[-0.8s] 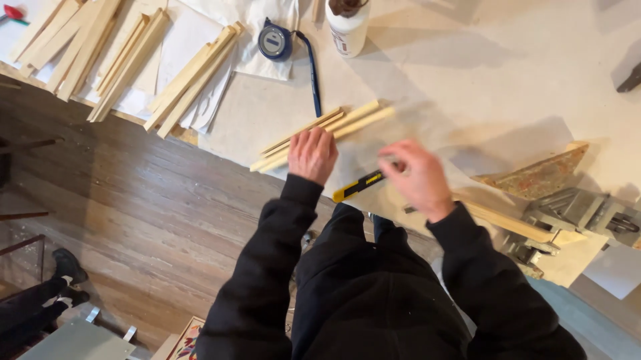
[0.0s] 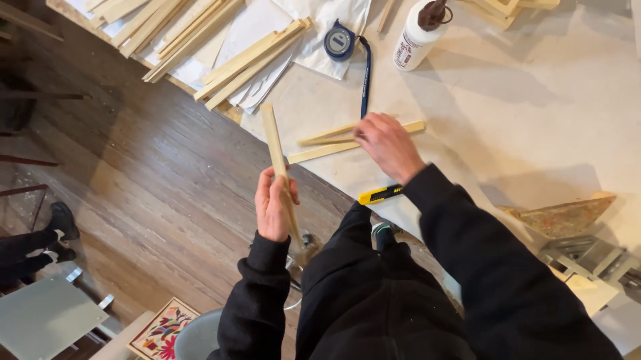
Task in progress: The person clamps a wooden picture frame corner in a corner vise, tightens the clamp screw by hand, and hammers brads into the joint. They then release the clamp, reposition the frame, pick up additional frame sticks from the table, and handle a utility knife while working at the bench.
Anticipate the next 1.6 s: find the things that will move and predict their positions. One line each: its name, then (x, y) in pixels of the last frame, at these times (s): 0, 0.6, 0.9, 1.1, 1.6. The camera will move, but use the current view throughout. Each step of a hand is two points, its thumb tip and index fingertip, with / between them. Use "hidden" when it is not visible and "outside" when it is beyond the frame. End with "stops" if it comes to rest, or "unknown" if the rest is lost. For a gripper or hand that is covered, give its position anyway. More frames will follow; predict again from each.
pale wooden frame stick: (283, 182) (440, 137) (485, 152) (489, 160) (502, 173)
grooved pale wooden frame stick: (353, 138) (450, 168) (477, 165) (480, 176) (505, 186)
left hand: (281, 175)/(288, 165) (422, 164)/(430, 133) (451, 184)/(468, 145) (460, 207)/(476, 150) (456, 217)/(487, 162)
right hand: (358, 140)/(362, 135) (444, 192)/(444, 180) (453, 196)/(456, 187) (452, 201)/(455, 193) (496, 190)/(500, 173)

